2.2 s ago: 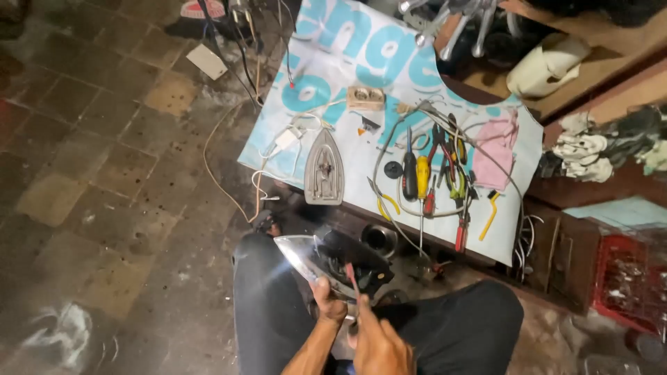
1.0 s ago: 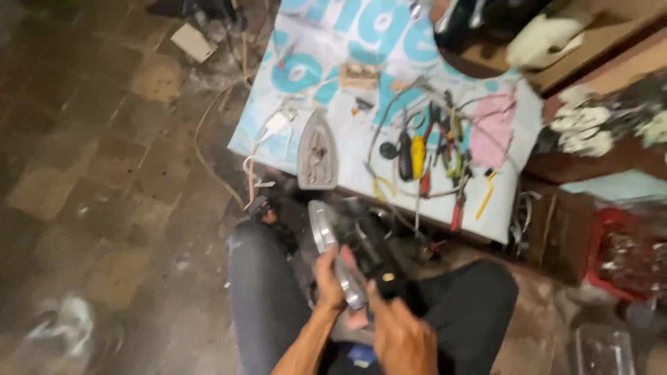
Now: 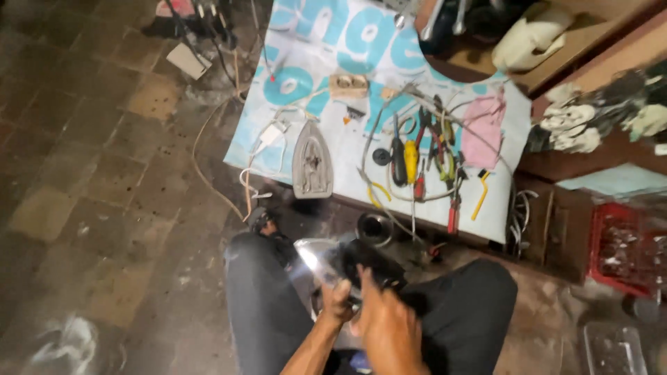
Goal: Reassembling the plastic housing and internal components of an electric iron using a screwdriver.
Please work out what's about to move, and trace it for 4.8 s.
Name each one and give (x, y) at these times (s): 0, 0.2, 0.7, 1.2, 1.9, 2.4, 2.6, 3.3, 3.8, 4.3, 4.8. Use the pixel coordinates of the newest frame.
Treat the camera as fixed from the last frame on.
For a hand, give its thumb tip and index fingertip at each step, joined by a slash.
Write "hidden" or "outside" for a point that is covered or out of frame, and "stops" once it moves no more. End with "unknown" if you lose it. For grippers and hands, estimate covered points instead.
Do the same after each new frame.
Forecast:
black and chrome iron housing: (349, 266) (344, 265) (340, 273) (346, 283) (334, 252) (336, 248) (333, 249) (331, 249) (325, 246) (316, 245) (343, 245)
red toothbrush: (362, 273) (364, 267) (393, 293) (382, 294) (410, 280) (397, 300) (390, 296) (366, 265) (362, 283) (385, 271) (360, 275)
left hand: (349, 284)/(349, 275) (343, 278)/(345, 259) (326, 240)/(371, 258) (332, 256)/(354, 261) (310, 238)/(327, 239) (303, 238)/(329, 232) (296, 244)/(322, 236) (296, 249)/(318, 238) (291, 246)/(314, 234) (285, 249)/(303, 236) (312, 253)/(335, 242)
right hand: (363, 305)/(365, 271) (370, 291)/(367, 267) (404, 316)/(400, 293) (389, 317)/(380, 295) (421, 314)/(424, 295) (411, 325)/(408, 304) (410, 324)/(403, 303) (385, 294)/(377, 275) (382, 306)/(377, 291) (405, 298)/(400, 283) (390, 297)/(378, 284)

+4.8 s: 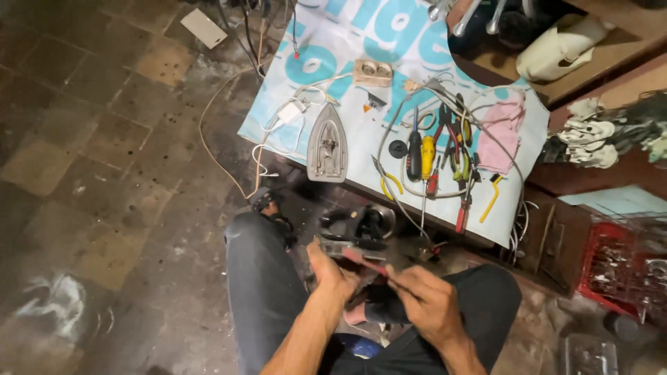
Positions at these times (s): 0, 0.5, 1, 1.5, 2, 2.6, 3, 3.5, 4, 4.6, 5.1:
black and chrome iron housing: (350, 233) (339, 234) (305, 207) (346, 222) (380, 218) (420, 221) (435, 227) (439, 228) (424, 228) (426, 222) (403, 215)
red toothbrush: (370, 265) (426, 266) (416, 201) (430, 147) (430, 156) stops
grey iron soleplate: (327, 146) (327, 146) (327, 146) (327, 146) (327, 146) (329, 147) (329, 154) (316, 170) (293, 182) (322, 196) (352, 205)
left hand: (318, 239)/(342, 230) (307, 241)/(332, 228) (274, 212)/(289, 197) (314, 210)/(337, 216) (339, 191)/(370, 191) (313, 155)/(322, 171) (318, 163)/(324, 166) (309, 197)/(312, 169) (252, 187)/(295, 153) (305, 187)/(337, 175) (339, 190)/(370, 190)
right hand: (398, 289)/(388, 275) (443, 289)/(441, 274) (434, 230)/(433, 214) (440, 169)/(445, 160) (407, 223)/(392, 221) (449, 229)/(429, 229) (462, 238)/(443, 238) (466, 239)/(444, 237) (455, 241)/(434, 240) (458, 234)/(434, 234) (436, 222)/(416, 223)

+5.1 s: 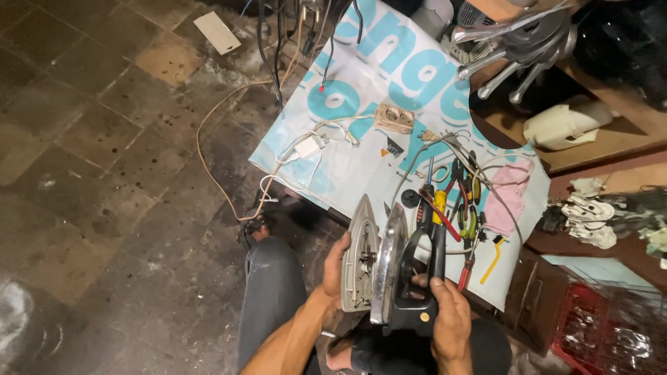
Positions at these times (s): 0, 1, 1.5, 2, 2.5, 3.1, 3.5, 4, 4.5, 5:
black and chrome iron housing: (406, 271) (381, 269) (381, 263) (378, 263) (372, 261) (371, 263) (374, 267) (365, 263) (368, 260) (371, 269)
grey iron soleplate: (361, 256) (354, 260) (355, 257) (352, 258) (348, 255) (345, 259) (347, 261) (340, 266) (344, 255) (349, 258)
left hand: (346, 236)/(378, 241) (349, 249)/(375, 258) (352, 232)/(390, 242) (353, 230)/(389, 245) (348, 231)/(379, 241) (345, 228)/(386, 242) (348, 233)/(383, 248) (349, 228)/(380, 244) (347, 259)/(358, 263) (363, 282)/(370, 257)
right hand: (439, 284)/(418, 281) (398, 280)/(392, 282) (411, 260)/(395, 274) (406, 252)/(394, 269) (395, 246)/(382, 263) (396, 231)/(387, 253) (398, 236)/(390, 254) (386, 236)/(381, 259) (394, 266)/(387, 250) (394, 296)/(395, 252)

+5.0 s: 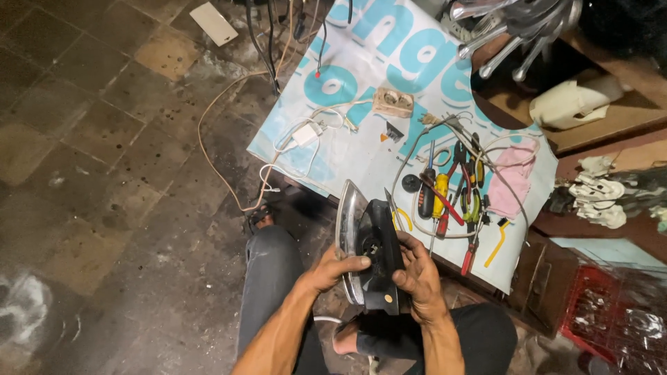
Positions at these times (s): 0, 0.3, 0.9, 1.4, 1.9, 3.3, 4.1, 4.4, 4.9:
black and chrome iron housing: (370, 252) (372, 259) (369, 280) (363, 295) (366, 312) (312, 280) (329, 290) stops
grey iron soleplate: (345, 242) (346, 244) (343, 265) (338, 282) (339, 293) hidden (300, 276) stops
left hand: (362, 266)/(370, 240) (364, 275)/(371, 241) (357, 296)/(373, 251) (352, 312)/(360, 278) (367, 331)/(372, 315) (298, 296)/(304, 267) (329, 310)/(330, 288) stops
right hand: (393, 279)/(395, 234) (412, 288)/(392, 243) (387, 294)/(405, 259) (381, 313)/(386, 291) (397, 313)/(387, 294) (394, 323)/(388, 320) (358, 347)/(369, 306) (359, 343)/(370, 306) (380, 334)/(379, 301)

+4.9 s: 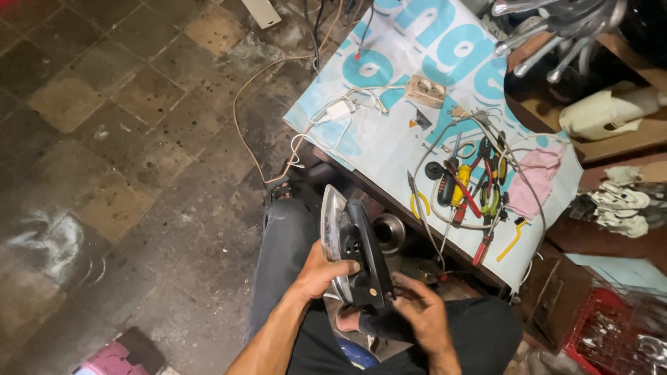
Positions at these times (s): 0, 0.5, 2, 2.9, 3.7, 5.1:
black and chrome iron housing: (356, 250) (338, 242) (341, 224) (371, 263) (342, 241) (341, 229)
grey iron soleplate: (330, 237) (311, 228) (313, 216) hidden hidden hidden
small orange triangular piece: (413, 123) (413, 123) hidden hidden (411, 195) (393, 159)
left hand: (351, 267)/(354, 250) (327, 260)/(340, 229) (339, 243)/(348, 208) (343, 259)/(386, 249) (318, 241)/(338, 240) (321, 219)/(344, 223)
right hand: (395, 306)/(396, 277) (418, 162)/(422, 157) (411, 136)/(414, 135) (428, 263)/(429, 259) (398, 211)/(406, 207) (360, 209)/(351, 210)

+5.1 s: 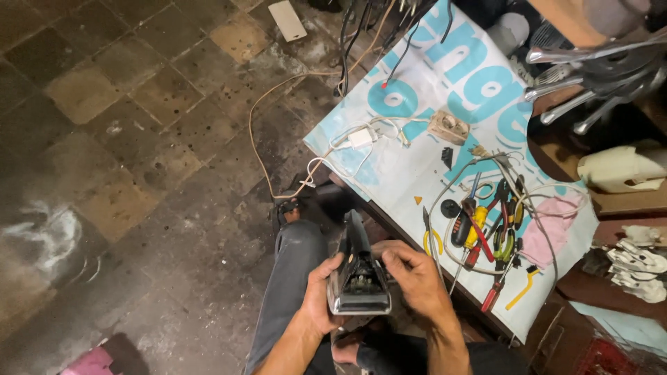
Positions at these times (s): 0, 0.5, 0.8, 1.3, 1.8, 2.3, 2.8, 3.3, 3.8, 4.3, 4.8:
black and chrome iron housing: (359, 271) (350, 265) (350, 256) (353, 257) (352, 253) (362, 261) (365, 264) (369, 268) (377, 273) (414, 262) (446, 239)
grey iron soleplate: hidden hidden hidden hidden hidden (333, 257) (335, 257) (338, 259) (341, 264) (349, 262) (362, 202)
left hand: (339, 258)/(362, 265) (327, 259)/(353, 263) (329, 248)/(365, 246) (332, 250)/(366, 251) (334, 244)/(362, 240) (348, 261)/(362, 262) (345, 264)/(356, 262) (346, 268)/(367, 274) (348, 279)/(370, 281) (329, 248)/(370, 253) (355, 193)/(358, 197)
right hand: (384, 258)/(373, 256) (415, 150)/(413, 145) (411, 151)/(408, 145) (409, 152)/(410, 149) (420, 155)/(420, 156) (424, 160)/(429, 159) (381, 291)/(384, 277) (384, 300)/(386, 279) (406, 297)/(394, 278) (455, 279)/(425, 273) (488, 262)/(455, 244)

